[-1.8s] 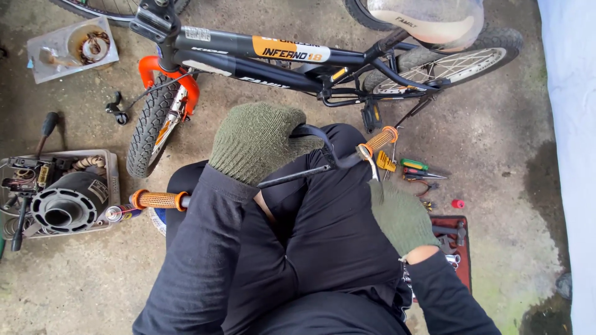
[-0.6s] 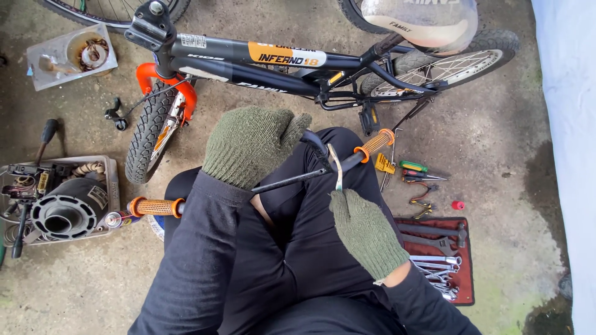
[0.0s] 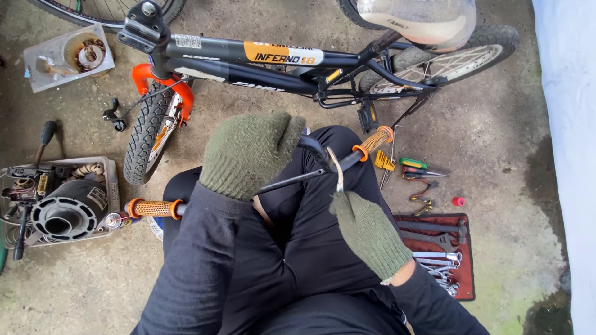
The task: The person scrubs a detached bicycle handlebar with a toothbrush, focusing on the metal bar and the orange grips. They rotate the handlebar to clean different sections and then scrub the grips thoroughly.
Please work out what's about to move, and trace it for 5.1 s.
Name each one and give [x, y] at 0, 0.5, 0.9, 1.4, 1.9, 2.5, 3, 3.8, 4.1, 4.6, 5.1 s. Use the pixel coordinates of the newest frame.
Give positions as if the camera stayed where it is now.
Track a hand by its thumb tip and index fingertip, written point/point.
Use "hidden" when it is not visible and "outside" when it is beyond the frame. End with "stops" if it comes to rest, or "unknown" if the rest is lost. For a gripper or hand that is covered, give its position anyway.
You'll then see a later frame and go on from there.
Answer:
white and teal toothbrush: [340, 179] [349, 187] [347, 183] [337, 189] [332, 184] [316, 193] [307, 193] [315, 193] [243, 213] [236, 206] [240, 208]
left hand: [299, 127]/[280, 134] [300, 123]/[283, 129] [304, 129]/[282, 136] [305, 143]/[282, 131] [307, 129]/[283, 127] [305, 128]/[281, 128] [308, 133]/[281, 128] [268, 131]/[259, 125] [264, 139]/[270, 125] [271, 131]/[275, 118] [268, 126]/[272, 116]
right hand: [339, 212]/[335, 204] [349, 218]/[346, 212] [346, 206]/[351, 212] [342, 215]/[347, 219] [334, 203]/[344, 197] [320, 217]/[329, 217] [315, 214]/[325, 219] [319, 214]/[330, 220] [251, 246]/[265, 242] [246, 247]/[249, 240] [255, 238]/[250, 229]

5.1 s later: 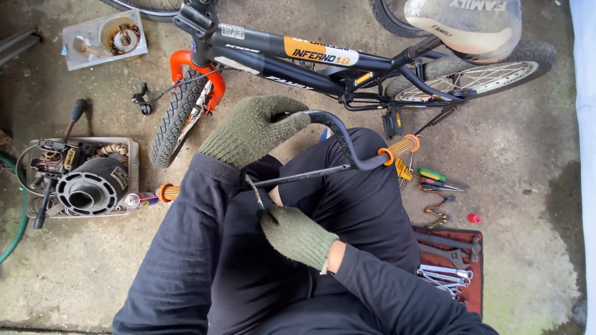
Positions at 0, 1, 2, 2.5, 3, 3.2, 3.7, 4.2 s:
black handlebar with orange grips: [296, 178] [294, 176] [295, 181] [294, 180] [290, 180] [288, 179] [293, 181] [296, 194]
white and teal toothbrush: [258, 198] [280, 197] [271, 199] [277, 199] [318, 192] [301, 203] [308, 217] [377, 195]
left hand: [300, 118]/[303, 110] [303, 115]/[301, 112] [307, 126]/[305, 119] [294, 116]/[307, 118] [296, 128]/[296, 113] [291, 129]/[291, 121] [294, 136]/[292, 129] [323, 254]/[320, 230]
right hand: [270, 229]/[266, 220] [285, 215]/[305, 217] [282, 214]/[298, 219] [287, 217]/[295, 211] [333, 219]/[337, 212] [306, 224]/[319, 227] [316, 238]/[325, 241] [389, 217]/[394, 210]

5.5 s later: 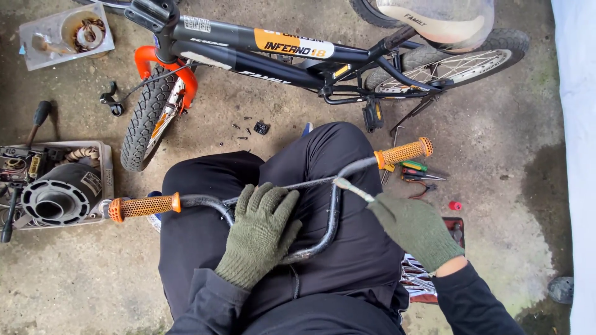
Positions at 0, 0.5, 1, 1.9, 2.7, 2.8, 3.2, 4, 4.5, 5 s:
white and teal toothbrush: [361, 194] [386, 173] [357, 190] [383, 173] [373, 181] [364, 197] [360, 197] [356, 194] [334, 193] [292, 199]
left hand: [296, 224]/[295, 191] [291, 212]/[295, 182] [283, 204]/[291, 177] [284, 202]/[293, 174] [290, 204]/[297, 175] [291, 203]/[297, 176] [291, 206]/[298, 179] [284, 206]/[293, 188] [201, 180]/[197, 173] [127, 187]/[91, 175]
right hand: [376, 211]/[383, 202] [394, 198]/[397, 189] [363, 209]/[378, 216] [395, 195]/[402, 195] [394, 208]/[395, 203] [386, 218]/[385, 201] [390, 221]/[372, 207] [370, 209]/[383, 208] [348, 220]/[345, 207] [303, 211]/[318, 213]

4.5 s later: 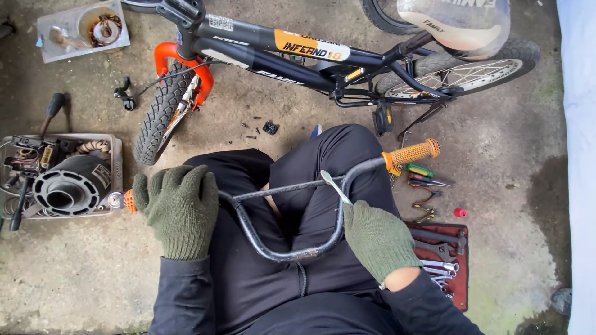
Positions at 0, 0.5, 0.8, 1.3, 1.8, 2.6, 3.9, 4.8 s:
black handlebar with orange grips: [287, 189] [296, 190] [294, 183] [303, 168] [304, 168] [305, 169] [306, 170] [311, 162]
white and teal toothbrush: [341, 194] [300, 198] [305, 181] [286, 184] [270, 198] [295, 189] [254, 192] [373, 167]
left hand: [213, 175]/[209, 167] [141, 179]/[105, 165] [136, 172]/[154, 183] [150, 168]/[170, 171] [146, 164]/[165, 171] [155, 167]/[169, 170] [160, 168]/[174, 172] [321, 184]/[311, 152]
right hand: [354, 221]/[351, 207] [310, 210]/[325, 213] [321, 203]/[324, 187] [296, 207]/[304, 202] [285, 222]/[290, 218] [303, 210]/[312, 211] [261, 209]/[276, 213] [368, 189]/[382, 199]

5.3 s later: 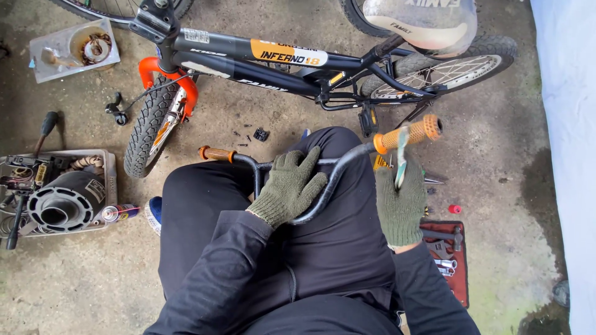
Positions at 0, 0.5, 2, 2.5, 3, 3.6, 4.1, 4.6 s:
black handlebar with orange grips: [298, 165] [288, 165] [265, 155] stops
white and teal toothbrush: [401, 165] [401, 138] [300, 133] [311, 149] [314, 130] [299, 140] [295, 124] [283, 119]
left hand: [322, 178]/[316, 149] [330, 193]/[334, 143] [289, 152]/[285, 140] [285, 158]/[283, 141] [296, 155]/[293, 144] [300, 162]/[297, 152] [300, 161]/[294, 152] [297, 159]/[292, 149]
right hand: [379, 165]/[399, 150] [368, 142]/[368, 144] [315, 153]/[305, 141] [335, 163]/[330, 141] [372, 138]/[337, 123] [340, 134]/[329, 127] [316, 133]/[302, 118] [298, 135]/[256, 60]

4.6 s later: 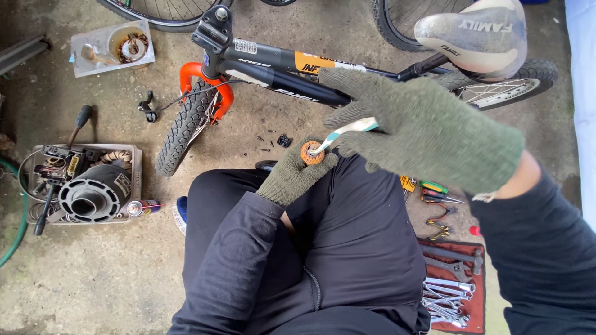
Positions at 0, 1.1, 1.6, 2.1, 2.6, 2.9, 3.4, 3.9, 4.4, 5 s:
white and teal toothbrush: [342, 131] [377, 127] [359, 132] [359, 121] [341, 153] [336, 161] [341, 169] [337, 172] hidden hidden
left hand: [332, 167]/[327, 156] [348, 153]/[350, 153] [341, 165]/[333, 147] [342, 171]/[335, 158] [345, 169]/[337, 155] [336, 170]/[330, 159] [343, 176]/[340, 158] [338, 175]/[335, 163] [339, 173]/[334, 165] [338, 178]/[334, 169]
right hand: [355, 147]/[323, 73] [393, 88]/[375, 61] [330, 125]/[324, 111] [329, 134]/[322, 112] [380, 125]/[351, 136] [359, 144]/[363, 166] [362, 138]/[369, 162] [357, 124]/[358, 147] [317, 133]/[318, 154] [313, 133]/[316, 146]

